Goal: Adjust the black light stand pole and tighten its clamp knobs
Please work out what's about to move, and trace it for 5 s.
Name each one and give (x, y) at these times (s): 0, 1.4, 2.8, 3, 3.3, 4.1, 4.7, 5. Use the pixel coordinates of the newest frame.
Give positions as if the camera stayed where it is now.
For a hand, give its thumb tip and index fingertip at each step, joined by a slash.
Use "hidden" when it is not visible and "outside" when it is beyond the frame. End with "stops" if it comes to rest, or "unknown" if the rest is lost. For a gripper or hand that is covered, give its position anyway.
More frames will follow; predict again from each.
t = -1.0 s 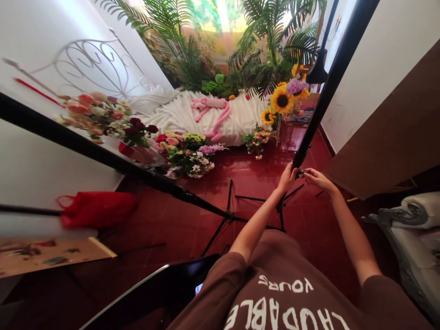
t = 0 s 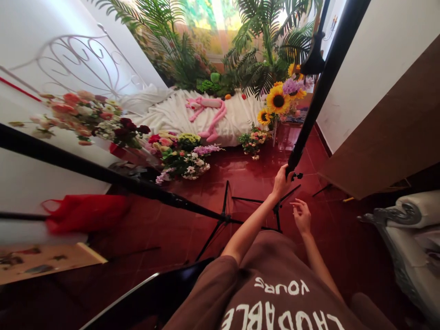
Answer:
black light stand: (294, 159) (296, 157) (292, 172) stops
black light stand: (168, 198) (168, 198) (168, 198) (168, 198) (159, 193) (158, 193) (150, 195) (144, 194)
left hand: (292, 171)/(291, 165) (299, 156)/(299, 151) (189, 208)/(195, 208) (159, 212)/(164, 210) (157, 198)/(169, 191) (159, 198)/(168, 193) (162, 198)/(161, 195) (145, 193)/(151, 190)
right hand: (295, 206)/(292, 203) (299, 168)/(302, 180) (283, 196)/(277, 194) (276, 197)/(270, 196) (257, 202)/(250, 203) (174, 204)/(186, 206) (167, 211)/(175, 205) (169, 209)/(178, 208)

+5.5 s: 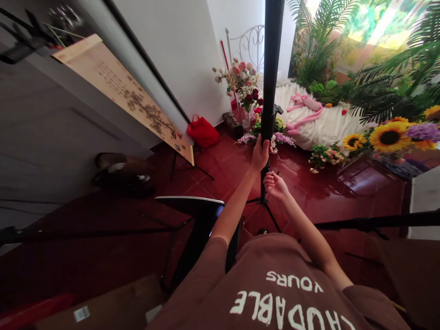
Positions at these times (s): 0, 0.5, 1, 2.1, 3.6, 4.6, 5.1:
black light stand: (368, 224) (368, 224) (368, 224) (380, 216) (382, 214) (392, 214) (383, 216)
black light stand: (265, 151) (265, 156) (265, 163) (273, 169) stops
left hand: (266, 139)/(271, 136) (270, 151)/(270, 150) (266, 182)/(262, 176) (379, 225)/(378, 221) (379, 225)/(378, 223) (376, 228)/(376, 220) (381, 229)/(376, 222)
right hand: (270, 172)/(272, 175) (267, 175)/(274, 178) (295, 192)/(297, 193) (392, 231)/(383, 243) outside (404, 208)/(411, 204) (390, 249)/(401, 239)

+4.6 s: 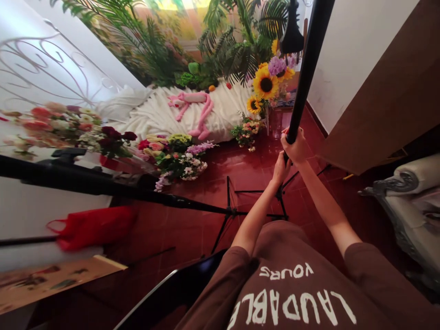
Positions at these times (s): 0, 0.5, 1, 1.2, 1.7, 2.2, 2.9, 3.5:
black light stand: (290, 140) (289, 146) (289, 147) (289, 147) (288, 148) (287, 159) stops
black light stand: (172, 200) (172, 200) (172, 200) (172, 200) (172, 200) (172, 200) (155, 199) (150, 199)
left hand: (291, 158)/(288, 153) (292, 157)/(289, 154) (292, 157)/(289, 154) (292, 157)/(288, 154) (284, 166)/(282, 162) (186, 222)/(187, 224) (155, 201)/(170, 195) (156, 202)/(169, 195)
right hand: (283, 134)/(284, 128) (302, 165)/(302, 153) (299, 156)/(301, 150) (298, 155)/(300, 150) (295, 165)/(295, 164) (276, 182)/(273, 180) (205, 201)/(204, 210) (173, 209)/(185, 204)

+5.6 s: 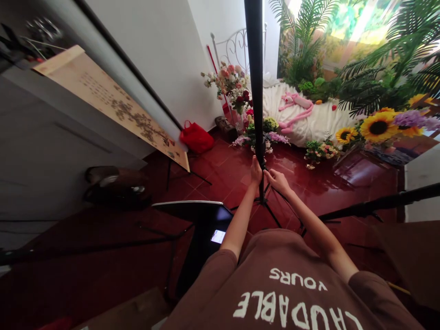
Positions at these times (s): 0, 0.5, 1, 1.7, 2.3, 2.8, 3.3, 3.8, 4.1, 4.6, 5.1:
black light stand: (365, 209) (365, 209) (365, 209) (365, 209) (377, 201) (379, 200) (380, 199) (390, 197) (398, 196) (389, 197) (387, 196)
left hand: (255, 156)/(264, 158) (258, 157)/(264, 158) (255, 166)/(259, 164) (330, 194)/(331, 194) (371, 215)/(371, 204) (371, 215)/(370, 204) (361, 212)/(365, 202) (390, 208)/(385, 202) (396, 202)/(382, 208) stops
right hand: (263, 172)/(269, 180) (265, 172)/(269, 173) (279, 180)/(277, 178) (359, 223)/(354, 223) (382, 218)/(377, 219) (388, 222)/(382, 224) (375, 193)/(370, 200) unknown

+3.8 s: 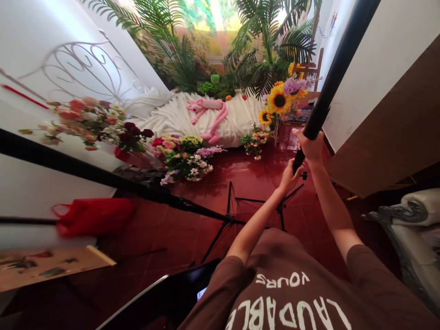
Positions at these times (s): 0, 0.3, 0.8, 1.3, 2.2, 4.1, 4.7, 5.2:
black light stand: (300, 157) (300, 155) (299, 158) (299, 157) (299, 157) (293, 176) stops
black light stand: (175, 202) (175, 202) (175, 202) (175, 202) (175, 202) (175, 202) (166, 196) (165, 196)
left hand: (302, 167)/(299, 163) (301, 160)/(300, 169) (302, 161)/(298, 171) (302, 160)/(299, 171) (301, 161)/(302, 170) (172, 212)/(179, 211) (175, 200)/(175, 196) (175, 201)/(175, 197)

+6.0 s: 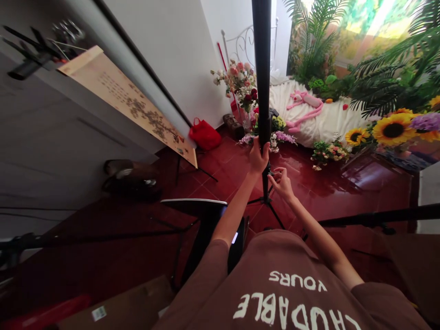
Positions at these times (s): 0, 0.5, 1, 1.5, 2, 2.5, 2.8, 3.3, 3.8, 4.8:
black light stand: (371, 219) (371, 219) (371, 219) (371, 219) (371, 219) (389, 211) (390, 211) (390, 210) (391, 210) (403, 213)
black light stand: (265, 151) (264, 150) (265, 153) (266, 161) (263, 163) stops
left hand: (268, 143)/(266, 140) (266, 138)/(268, 138) (269, 150)/(270, 150) (265, 174)/(263, 168) (299, 184)/(302, 190) (385, 219)/(385, 214) (388, 220)/(384, 218) stops
right hand: (269, 175)/(276, 172) (272, 172)/(270, 177) (268, 174)/(273, 173) (293, 189)/(295, 186) (355, 225)/(354, 224) (402, 229)/(385, 236) (393, 224)/(386, 234) (389, 233)/(387, 229) (395, 237)/(391, 230) outside

